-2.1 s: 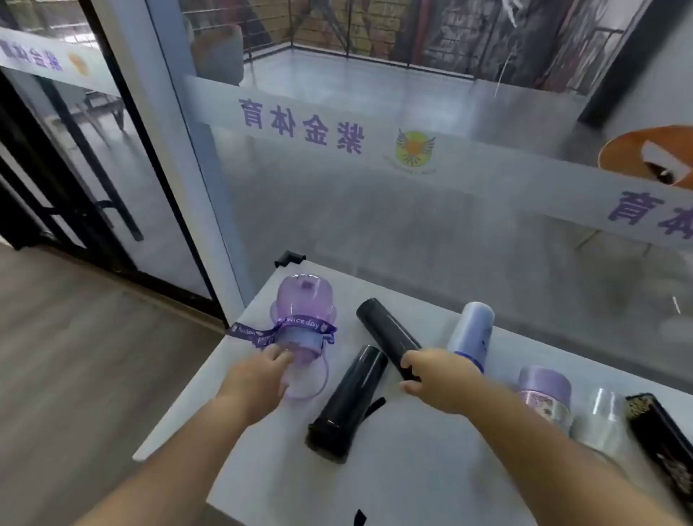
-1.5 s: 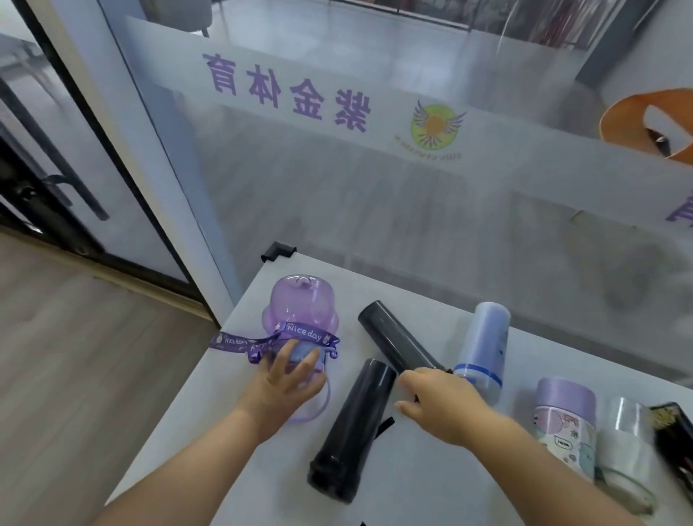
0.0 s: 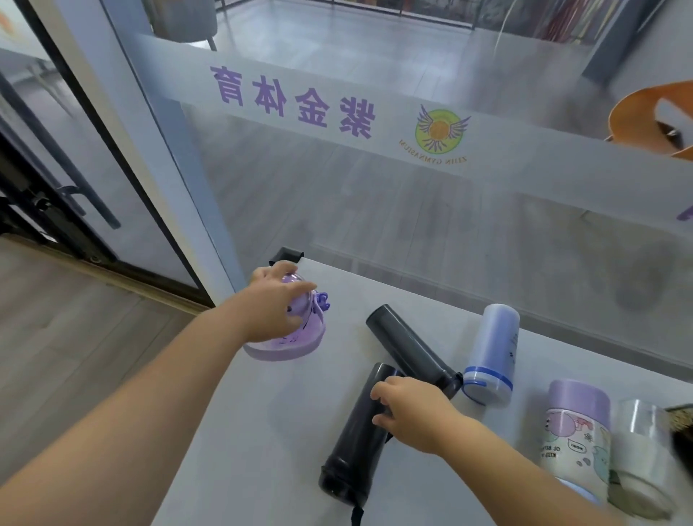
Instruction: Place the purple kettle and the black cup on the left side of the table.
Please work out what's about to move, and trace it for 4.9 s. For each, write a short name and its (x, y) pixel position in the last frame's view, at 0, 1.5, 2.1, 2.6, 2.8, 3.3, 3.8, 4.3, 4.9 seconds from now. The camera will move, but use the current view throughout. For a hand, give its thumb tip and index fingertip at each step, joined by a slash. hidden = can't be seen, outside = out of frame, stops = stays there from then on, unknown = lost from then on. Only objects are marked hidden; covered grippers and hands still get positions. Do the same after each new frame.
purple kettle with handle: (295, 320) (293, 303) (298, 312) (288, 301) stops
black cup with wrist strap: (358, 436) (359, 363) stops
slim black cup: (414, 350) (414, 350) (414, 350) (414, 350) (414, 350) (410, 351) (412, 356) (453, 337) (451, 352)
pale blue cup with blue ring: (493, 354) (493, 354) (493, 354) (493, 354) (493, 354) (499, 352) (494, 352) (535, 331) (536, 341)
left hand: (297, 317)/(317, 287) (286, 311)/(288, 293) (308, 297)/(305, 289) (462, 334)/(453, 325) (453, 361)/(461, 349) (427, 400)/(450, 358) (435, 418)/(450, 366) (485, 360)/(459, 311) (482, 363)/(455, 310)
right hand: (372, 411)/(371, 388) (350, 387)/(363, 350) (375, 391)/(383, 360) (513, 423)/(515, 389) (540, 408)/(535, 378) (518, 379)/(477, 349) (533, 424)/(488, 377) (524, 353)/(541, 311) (531, 357)/(545, 315)

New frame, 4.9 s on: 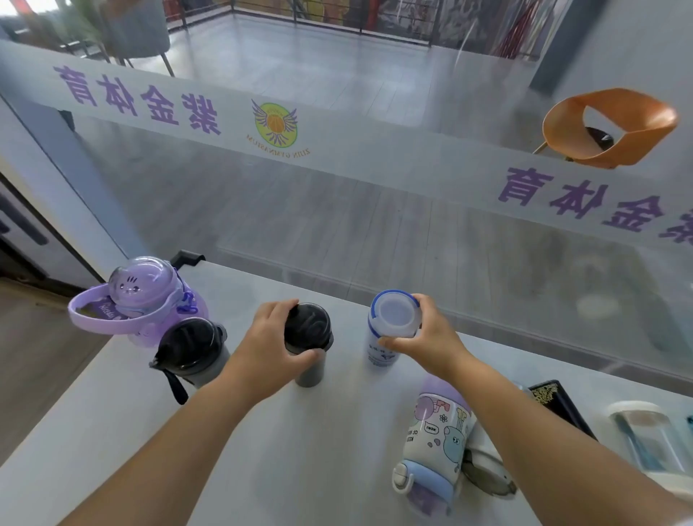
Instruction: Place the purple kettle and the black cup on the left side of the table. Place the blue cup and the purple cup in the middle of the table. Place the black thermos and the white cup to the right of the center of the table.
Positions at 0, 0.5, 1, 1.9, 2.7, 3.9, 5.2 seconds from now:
purple cartoon bottle: (435, 445) (435, 445) (435, 445) (443, 433) (426, 419) (406, 428) (400, 418)
clear cup with beige lid: (491, 458) (491, 458) (491, 458) (500, 436) (496, 440) (495, 435) (481, 424)
black thermos with gold pattern: (561, 408) (561, 408) (561, 408) (561, 408) (561, 408) (561, 408) (571, 474)
left hand: (320, 348)/(301, 298) (318, 342)/(309, 313) (368, 452)/(361, 431) (457, 500)/(418, 435) (431, 456)/(405, 387) (425, 447)/(400, 396) outside/(624, 505)
right hand: (377, 341)/(398, 300) (407, 342)/(425, 294) (481, 477)/(490, 450) (540, 520)/(481, 449) (512, 492)/(494, 416) (510, 472)/(508, 401) outside

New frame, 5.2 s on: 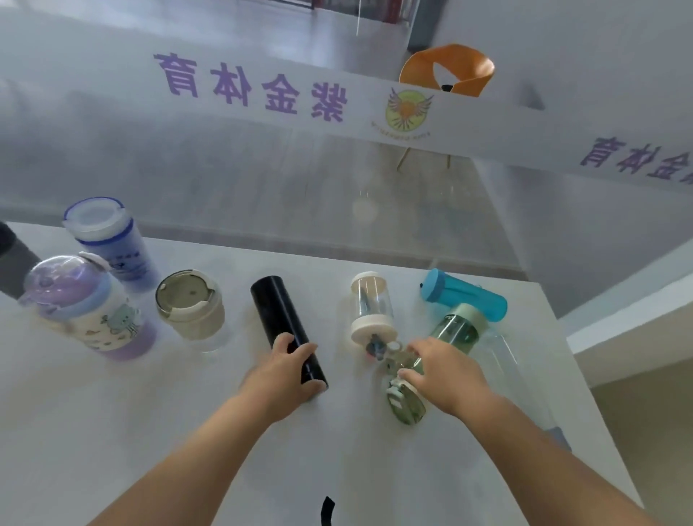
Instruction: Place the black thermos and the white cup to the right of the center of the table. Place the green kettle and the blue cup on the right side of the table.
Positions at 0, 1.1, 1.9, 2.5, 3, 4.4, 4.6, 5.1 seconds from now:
black thermos with gold pattern: (287, 331) (297, 278) (299, 273) (292, 275) (288, 279) stops
white cup with straw lid: (372, 312) (368, 299) (366, 311) (354, 306) (363, 296) stops
green translucent bottle: (442, 352) (442, 352) (442, 352) (442, 352) (442, 352) (439, 353) (447, 349) (461, 318)
clear bottle with gray cap: (525, 388) (525, 388) hidden hidden hidden (505, 389) (512, 379) (533, 344)
left hand: (324, 380)/(313, 340) (311, 330)/(310, 310) (316, 255)/(306, 226) (312, 259)/(302, 219) (347, 233)/(336, 211) (442, 405)/(429, 344) (454, 395)/(437, 339) (508, 327)/(487, 276)
right hand: (397, 365)/(403, 345) (362, 323)/(383, 295) (364, 312)/(369, 291) (334, 306)/(344, 278) (379, 268)/(390, 245) (526, 427)/(528, 372) (538, 415)/(536, 370) (549, 355)/(564, 328)

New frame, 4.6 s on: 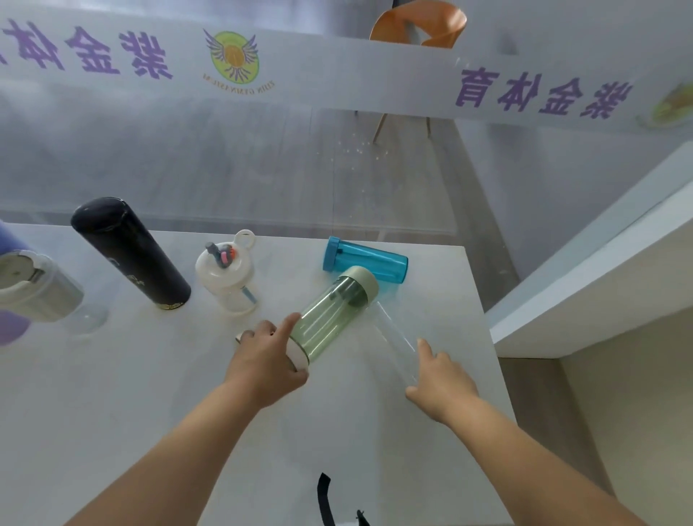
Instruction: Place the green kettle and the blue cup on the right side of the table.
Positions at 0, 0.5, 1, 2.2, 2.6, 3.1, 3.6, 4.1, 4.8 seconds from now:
green translucent bottle: (328, 319) (311, 284) (294, 293) (283, 304) stops
clear bottle with gray cap: (401, 347) (401, 308) (385, 303) (394, 305) stops
teal bottle: (366, 260) (366, 260) (366, 260) (366, 260) (366, 260) (346, 262) (410, 242) (446, 267) (457, 269)
left hand: (308, 365)/(299, 308) (326, 288)/(305, 234) (324, 275)/(300, 223) (351, 221)/(335, 200) (321, 211)/(306, 200) (302, 219)/(290, 210) (348, 198)/(339, 187) (392, 225)/(382, 209) (386, 216)/(373, 201)
right hand: (411, 382)/(421, 336) (404, 318)/(424, 288) (370, 308)/(385, 268) (402, 246)/(405, 221) (368, 245)/(364, 223) (336, 260)/(332, 239) (391, 234)/(402, 195) (440, 281)/(457, 236) (452, 242)/(458, 212)

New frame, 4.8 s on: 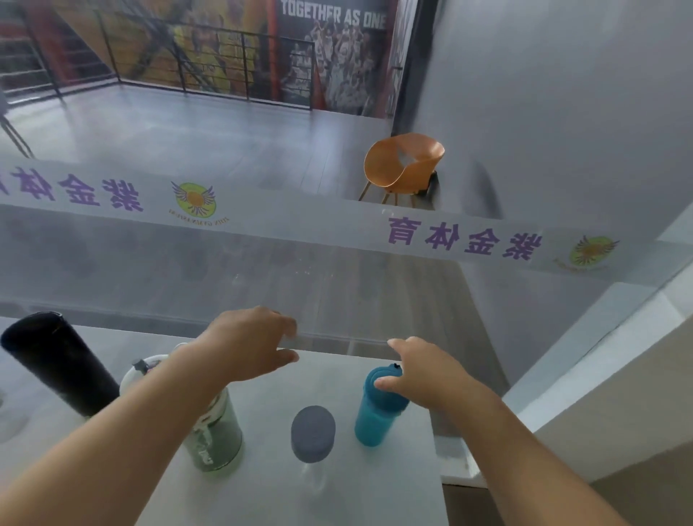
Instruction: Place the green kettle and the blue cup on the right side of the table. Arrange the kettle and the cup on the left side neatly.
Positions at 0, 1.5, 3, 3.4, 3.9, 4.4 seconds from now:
left hand: (300, 350)/(296, 331) outside outside outside outside outside
right hand: (372, 377)/(387, 342) outside outside outside outside outside

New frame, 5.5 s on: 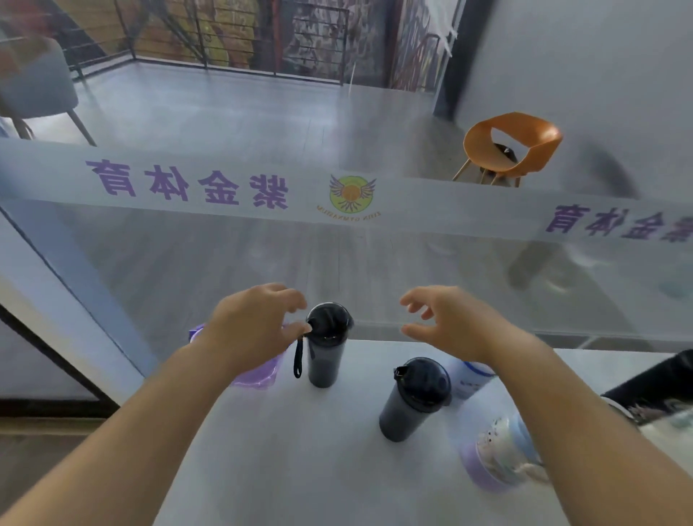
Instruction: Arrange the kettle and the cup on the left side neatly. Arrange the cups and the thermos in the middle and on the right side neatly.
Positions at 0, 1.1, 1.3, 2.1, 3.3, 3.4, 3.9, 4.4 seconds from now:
slim black cup: (414, 398) (420, 399) (416, 366) (410, 353) (407, 345) stops
pale blue cup with blue ring: (472, 376) (474, 364) (473, 362) (462, 349) (470, 348) stops
purple cartoon bottle: (505, 451) (505, 451) (505, 451) (505, 451) (505, 451) (505, 451) (534, 446) (524, 436)
clear cup with beige lid: (590, 437) (590, 437) (590, 437) (590, 437) (590, 437) (590, 437) (592, 437) (574, 427)
left hand: (313, 317)/(308, 302) (443, 403)/(441, 354) (436, 373)/(429, 326) (428, 348)/(422, 307) (495, 405)/(480, 378) (525, 422)/(507, 384) (594, 466)/(565, 391) (579, 440)/(552, 394)
right hand: (403, 326)/(401, 301) (484, 368)/(468, 320) (481, 366)/(469, 318) (471, 354)/(462, 310) (601, 412)/(583, 361) (630, 430)/(613, 380) (634, 461)/(616, 403) (616, 446)/(588, 399)

